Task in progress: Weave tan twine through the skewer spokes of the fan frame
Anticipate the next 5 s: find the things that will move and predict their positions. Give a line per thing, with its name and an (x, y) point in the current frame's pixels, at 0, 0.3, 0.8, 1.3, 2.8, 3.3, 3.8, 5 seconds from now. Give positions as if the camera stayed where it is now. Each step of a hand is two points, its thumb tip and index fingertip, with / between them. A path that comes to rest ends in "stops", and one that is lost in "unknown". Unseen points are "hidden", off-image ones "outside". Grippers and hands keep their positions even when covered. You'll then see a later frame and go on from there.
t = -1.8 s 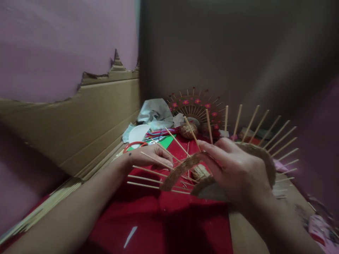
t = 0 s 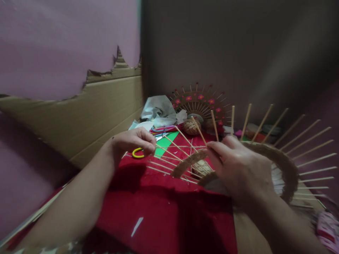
woven skewer fan frame: (238, 175) (238, 172) (236, 169) (235, 167) (235, 161) (235, 161) (238, 162) (236, 153)
tan twine strand: (169, 147) (173, 146) (179, 163) (173, 168) (167, 141) (169, 143) (163, 160) (189, 159)
left hand: (155, 151)/(150, 155) (164, 151)/(162, 153) (172, 165)/(177, 165) (166, 164)/(171, 166) (156, 145)/(162, 145) (157, 147)/(161, 147) (162, 149)/(165, 150) (181, 145)/(183, 152)
right hand: (209, 148)/(210, 147) (211, 146)/(210, 141) (211, 145)/(212, 141) (215, 144)/(216, 140) (215, 134)/(218, 134) (216, 134)/(217, 134) (220, 134)/(222, 135) (221, 124)/(220, 126)

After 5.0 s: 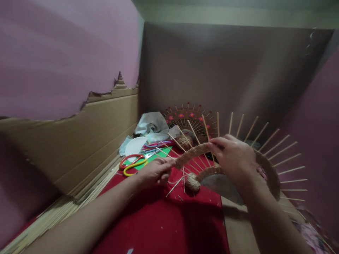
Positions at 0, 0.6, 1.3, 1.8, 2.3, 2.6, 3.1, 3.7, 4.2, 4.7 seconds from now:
woven skewer fan frame: (225, 169) (221, 165) (220, 165) (221, 153) (248, 164) (253, 163) (255, 163) (252, 162) (242, 162) (220, 167)
tan twine strand: (183, 176) (185, 174) (188, 166) (186, 165) (188, 175) (186, 177) (177, 171) (175, 170) (178, 179) (181, 183)
left hand: (175, 163)/(177, 169) (177, 162)/(171, 171) (175, 163)/(173, 167) (177, 155)/(186, 158) (182, 168)/(174, 179) (184, 175)/(185, 180) (174, 164)/(175, 165) (169, 159)/(170, 159) (175, 173)/(176, 174) (181, 180)/(185, 186)
right hand: (210, 142)/(210, 144) (197, 168)/(191, 168) (209, 175)/(211, 174) (216, 172)/(212, 168) (213, 178)/(209, 177) (216, 176)/(214, 176) (214, 176)/(211, 176) (218, 175)/(217, 176) (219, 178)/(217, 178) (213, 181)/(215, 180)

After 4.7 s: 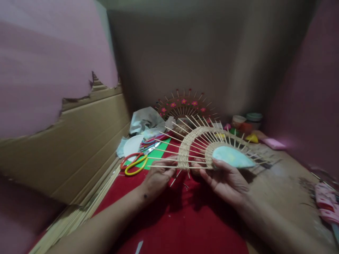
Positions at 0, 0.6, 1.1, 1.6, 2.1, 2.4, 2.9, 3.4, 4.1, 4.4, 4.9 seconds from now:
woven skewer fan frame: (217, 145) (216, 150) (213, 147) (216, 152) (219, 156) (220, 155) (220, 155) (222, 155) (231, 157) stops
tan twine strand: (179, 170) (179, 173) (177, 166) (182, 167) (182, 171) (185, 177) (179, 176) (174, 170) (183, 164) (179, 168) (179, 165)
left hand: (179, 167)/(184, 172) (180, 177)/(189, 172) (182, 174)/(189, 165) (180, 170)/(182, 172) (179, 175)/(177, 182) (184, 173)/(183, 180) (170, 179)/(171, 185) (165, 169)/(164, 173) (180, 160)/(178, 164) (171, 159)/(168, 164) (172, 155)/(171, 158)
right hand: (212, 161)/(215, 160) (189, 166)/(186, 167) (188, 161)/(189, 161) (192, 172)/(195, 171) (195, 181)/(198, 180) (194, 183)/(193, 181) (195, 183)/(194, 182) (197, 182)/(198, 182) (204, 180)/(202, 183) (206, 181)/(200, 182) (207, 180)/(193, 176)

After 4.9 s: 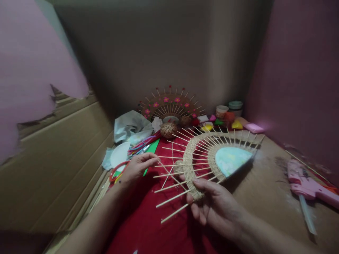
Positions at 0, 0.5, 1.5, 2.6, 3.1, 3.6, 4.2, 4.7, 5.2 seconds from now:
woven skewer fan frame: (213, 152) (212, 151) (207, 155) (204, 157) (204, 158) (203, 160) (208, 158) (207, 155) (205, 153)
tan twine strand: (167, 169) (172, 167) (162, 158) (173, 153) (172, 153) (173, 151) (169, 152) (179, 146) (177, 124)
tan twine ball: (180, 169) (180, 169) (180, 169) (180, 169) (180, 169) (180, 169) (180, 169) (169, 157) hidden
left hand: (159, 160)/(159, 163) (167, 158)/(167, 161) (159, 154)/(157, 159) (173, 148)/(171, 149) (173, 145)/(170, 147) (180, 151)/(178, 154) (161, 166)/(165, 161) (176, 162)/(180, 153) (175, 103)/(179, 103)
right hand: (192, 180)/(180, 177) (192, 183)/(182, 184) (192, 188)/(190, 199) (192, 197)/(186, 216) (192, 196)/(180, 205) (192, 197)/(174, 197) (203, 193)/(186, 189) (202, 191)/(186, 191) (202, 189)/(190, 189)

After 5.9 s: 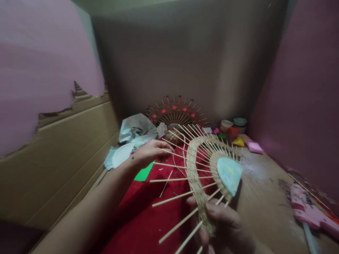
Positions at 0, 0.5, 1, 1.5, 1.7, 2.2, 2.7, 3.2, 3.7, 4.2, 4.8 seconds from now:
woven skewer fan frame: (213, 166) (212, 169) (212, 170) (214, 165) (218, 164) (212, 167) (207, 171) (213, 171) (213, 173) (215, 175) (214, 177)
tan twine strand: (183, 149) (183, 149) (183, 149) (183, 149) (183, 149) (183, 149) (183, 149) (189, 152) (195, 155) (200, 155) (183, 149)
left hand: (173, 153)/(174, 153) (183, 174)/(189, 163) (173, 177)/(186, 158) (184, 169)/(194, 157) (187, 165)/(198, 160) (169, 168)/(183, 166) (162, 152)/(165, 138) (187, 165)/(178, 146) (193, 160)/(190, 148) (194, 161)/(195, 164) (194, 164)/(196, 167)
right hand: (204, 205)/(183, 200) (201, 203)/(182, 198) (195, 202)/(183, 212) (185, 197)/(177, 205) (184, 200)/(170, 219) (224, 140)/(211, 135) (205, 143)/(199, 150) (205, 147)/(199, 153) (212, 152)/(199, 150) (219, 161)/(223, 167) (178, 138)/(184, 145)

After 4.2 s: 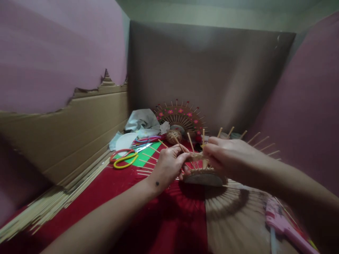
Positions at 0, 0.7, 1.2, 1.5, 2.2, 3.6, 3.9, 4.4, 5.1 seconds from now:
woven skewer fan frame: (206, 168) (204, 169) (205, 169) (209, 171) (207, 171) (216, 169) (217, 170) (215, 169) (221, 169)
tan twine strand: (196, 152) (184, 141) (198, 144) (194, 140) (209, 146) (219, 136) (213, 141) (221, 142) (224, 153)
left hand: (191, 154)/(191, 157) (190, 156)/(191, 160) (188, 156)/(188, 157) (190, 151)/(190, 158) (192, 155)/(190, 156) (207, 151)/(209, 155) (207, 152)/(208, 156) (204, 151)/(206, 155) (207, 155)/(206, 143)
right hand: (211, 157)/(213, 163) (186, 127)/(188, 135) (214, 133)/(210, 139) (204, 127)/(200, 135) (218, 137)/(219, 144) (228, 129)/(230, 131) (220, 130)/(225, 132) (230, 134)/(233, 138) (243, 157)/(233, 155)

